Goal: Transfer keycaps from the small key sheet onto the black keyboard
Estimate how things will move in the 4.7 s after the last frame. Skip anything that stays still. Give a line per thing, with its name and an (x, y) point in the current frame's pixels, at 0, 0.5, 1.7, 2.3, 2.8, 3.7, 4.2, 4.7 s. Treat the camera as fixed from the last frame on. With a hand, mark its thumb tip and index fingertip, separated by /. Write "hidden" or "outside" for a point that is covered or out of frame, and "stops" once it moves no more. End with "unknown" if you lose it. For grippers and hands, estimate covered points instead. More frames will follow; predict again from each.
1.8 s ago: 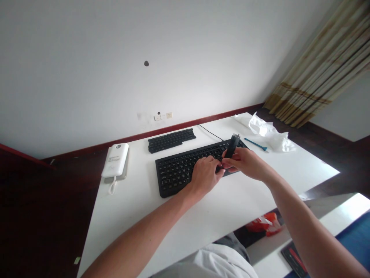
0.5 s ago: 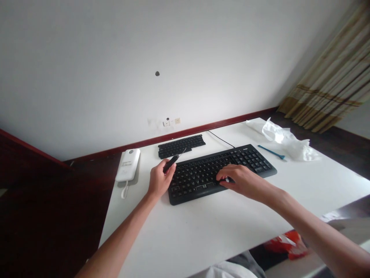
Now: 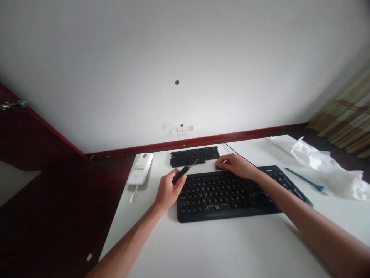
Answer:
black keycap: (219, 167) (217, 164) (207, 161) stops
black keycap: hidden hidden hidden hidden hidden (226, 164) (218, 165) (218, 165)
right hand: (219, 164)/(217, 166) (221, 166)/(222, 165) (210, 162)/(211, 164) (209, 162)/(210, 163) (234, 193)/(232, 191) (225, 165)/(222, 164) (222, 165)/(220, 163) (220, 166)/(222, 166)

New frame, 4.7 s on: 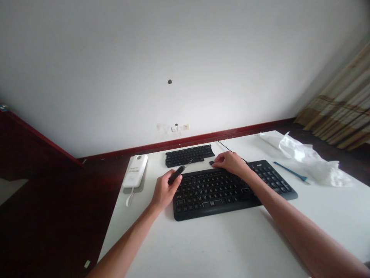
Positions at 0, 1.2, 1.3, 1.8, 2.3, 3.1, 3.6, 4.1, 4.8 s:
right hand: (214, 164)/(216, 164) (208, 160)/(209, 161) (208, 160)/(209, 161) (238, 185)/(236, 183) (243, 200)/(247, 201) (218, 162)/(221, 160) (220, 160)/(219, 160) (221, 157)/(222, 160) (215, 160)/(217, 161)

